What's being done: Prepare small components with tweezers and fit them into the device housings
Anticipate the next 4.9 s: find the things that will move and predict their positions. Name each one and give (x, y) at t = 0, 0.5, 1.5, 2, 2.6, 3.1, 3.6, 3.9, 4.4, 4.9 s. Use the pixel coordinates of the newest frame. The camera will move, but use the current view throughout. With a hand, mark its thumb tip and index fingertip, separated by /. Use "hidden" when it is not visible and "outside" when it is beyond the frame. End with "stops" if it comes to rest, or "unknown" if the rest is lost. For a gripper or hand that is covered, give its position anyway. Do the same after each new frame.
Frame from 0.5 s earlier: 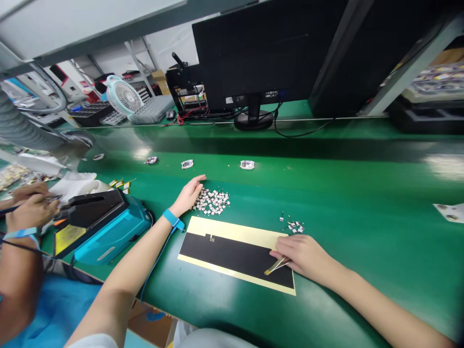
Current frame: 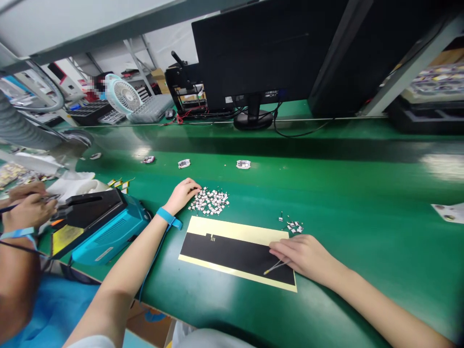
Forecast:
metal tweezers with yellow end: (276, 266) (282, 256) (258, 251) (259, 248) (297, 217) (291, 218) (301, 216) (297, 213) (300, 211) (265, 251)
small white wired component: hidden (192, 184) (270, 211) (269, 209) (273, 219) (273, 221) (275, 224) (274, 222) (282, 219) hidden
left hand: (201, 189)/(202, 190) (195, 185)/(195, 181) (269, 214)/(274, 213) (268, 213)/(274, 211) (272, 222)/(275, 208) (272, 226)/(274, 209) (274, 228)/(272, 213) (273, 228)/(269, 212) (230, 207)/(237, 203) (189, 208)/(192, 200)
right hand: (274, 249)/(274, 251) (286, 257)/(281, 246) (281, 249)/(274, 251) (280, 252)/(270, 250) (277, 223)/(276, 225) (276, 225)/(276, 227) (278, 224)/(289, 231) (277, 223)/(281, 225) (281, 224)/(285, 224) (281, 252)/(268, 243)

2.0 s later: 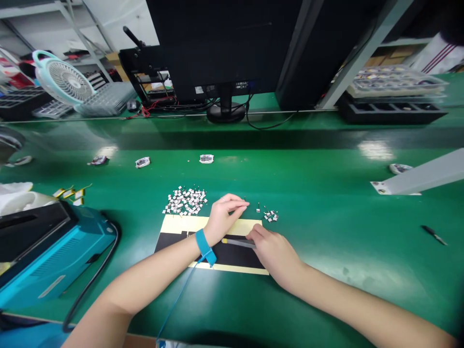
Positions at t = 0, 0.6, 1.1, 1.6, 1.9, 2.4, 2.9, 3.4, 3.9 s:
metal tweezers with yellow end: (240, 243) (271, 208) (266, 209) (275, 207) (271, 204) (274, 201) (245, 244) (239, 247) (239, 245)
small white wired component: (246, 203) (250, 213) (250, 215) (252, 217) (251, 216) (259, 212) hidden hidden hidden
small white wired component: hidden hidden hidden hidden hidden hidden hidden (178, 199) (242, 202)
left hand: (245, 207)/(250, 205) (249, 216)/(251, 202) (250, 220)/(251, 203) (251, 222)/(249, 207) (251, 221)/(246, 206) (207, 206)/(214, 201) (163, 213)/(166, 203) (180, 208)/(181, 200) (244, 208)/(247, 205)
right hand: (259, 243)/(250, 242) (254, 216)/(253, 218) (253, 218)/(253, 221) (255, 218)/(266, 222) (254, 217)/(258, 217) (258, 216)/(262, 215) (260, 243)/(248, 236) (264, 243)/(249, 239) (258, 242)/(250, 242)

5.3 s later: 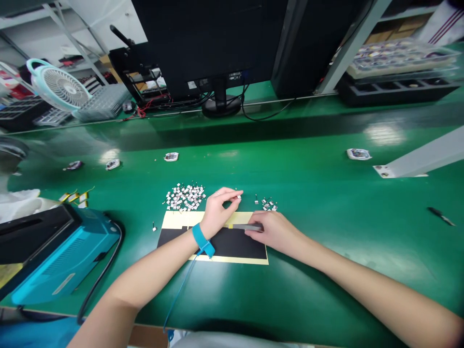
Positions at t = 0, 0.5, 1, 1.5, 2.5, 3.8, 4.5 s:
metal tweezers with yellow end: (245, 226) (260, 198) (259, 196) (269, 197) (276, 188) (239, 237) (236, 240)
small white wired component: (239, 195) (246, 206) (247, 207) (247, 206) (267, 196) hidden hidden
small white wired component: (154, 228) (154, 228) (154, 228) (154, 228) (154, 228) (171, 215) (244, 200)
left hand: (240, 199)/(245, 194) (246, 209)/(251, 202) (247, 210)/(250, 206) (247, 211)/(248, 205) (226, 196)/(231, 194) (175, 218)/(176, 217) (243, 203)/(245, 199)
right hand: (249, 230)/(250, 231) (248, 208)/(248, 213) (248, 209)/(249, 213) (249, 209)/(260, 212) (269, 196)/(269, 198) (246, 235)/(239, 234) (250, 234)/(243, 233)

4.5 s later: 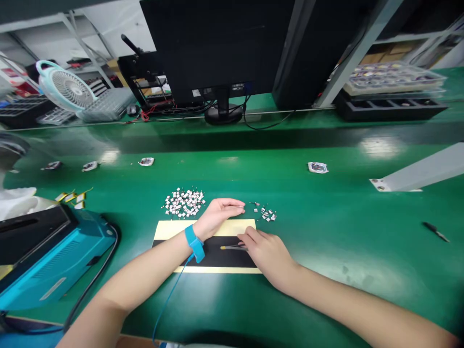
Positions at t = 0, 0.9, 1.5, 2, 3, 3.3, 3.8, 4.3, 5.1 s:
metal tweezers with yellow end: (234, 247) (264, 207) (264, 207) (264, 208) (264, 207) (263, 206) (267, 208) (267, 207) (239, 247)
small white wired component: (244, 207) (244, 212) (244, 215) (246, 216) (245, 215) (245, 216) (247, 217) (255, 212) hidden
left hand: (242, 210)/(244, 206) (243, 216)/(246, 207) (245, 219)/(248, 211) (246, 220)/(249, 213) (246, 219)/(248, 211) (246, 219)/(249, 214) (247, 223)/(249, 214) (200, 197)/(206, 192) (170, 184)/(173, 180)
right hand: (248, 242)/(241, 240) (247, 214)/(247, 217) (245, 217)/(247, 218) (247, 217)/(250, 220) (246, 216)/(249, 219) (245, 217)/(251, 221) (250, 217)/(257, 219) (257, 218)/(258, 219) (241, 249)/(235, 236)

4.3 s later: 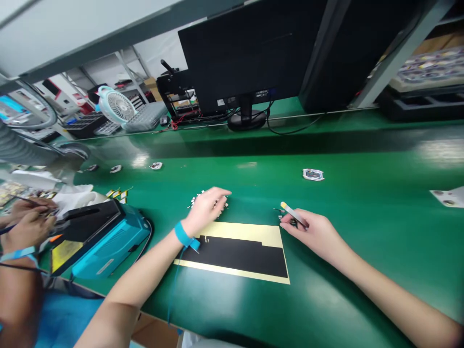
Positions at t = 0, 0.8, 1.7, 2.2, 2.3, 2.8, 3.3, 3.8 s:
metal tweezers with yellow end: (294, 215) (262, 253) (252, 256) (274, 241) (286, 219) (285, 213) (284, 215) (292, 213)
small white wired component: hidden hidden (266, 212) (265, 207) (266, 208) (269, 221) stops
left hand: (225, 200)/(231, 195) (197, 186)/(199, 182) (264, 211)/(265, 207) (265, 213)/(266, 205) (265, 214)/(268, 207) (269, 224)/(273, 216) (269, 227)/(275, 221) (274, 228)/(273, 220)
right hand: (283, 224)/(284, 226) (265, 255)/(258, 241) (272, 252)/(263, 249) (273, 243)/(271, 243) (274, 230)/(277, 234) (270, 221)/(271, 227) (273, 228)/(273, 230) (274, 225)/(284, 230)

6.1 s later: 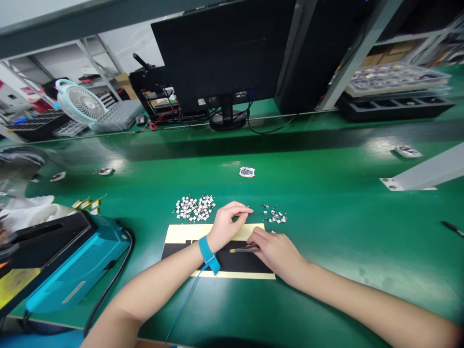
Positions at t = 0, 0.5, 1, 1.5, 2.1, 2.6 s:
metal tweezers with yellow end: (245, 249) (274, 209) (270, 210) stops
small white wired component: (249, 213) (254, 217) (253, 217) (253, 220) stops
left hand: (246, 214)/(254, 213) (252, 218)/(255, 215) (252, 221)/(257, 213) (254, 222)/(260, 216) stops
right hand: (256, 245)/(252, 246) (258, 218)/(259, 221) (255, 219)/(256, 223) (255, 221)/(256, 225) (255, 221)/(257, 226) (255, 224)/(261, 229)

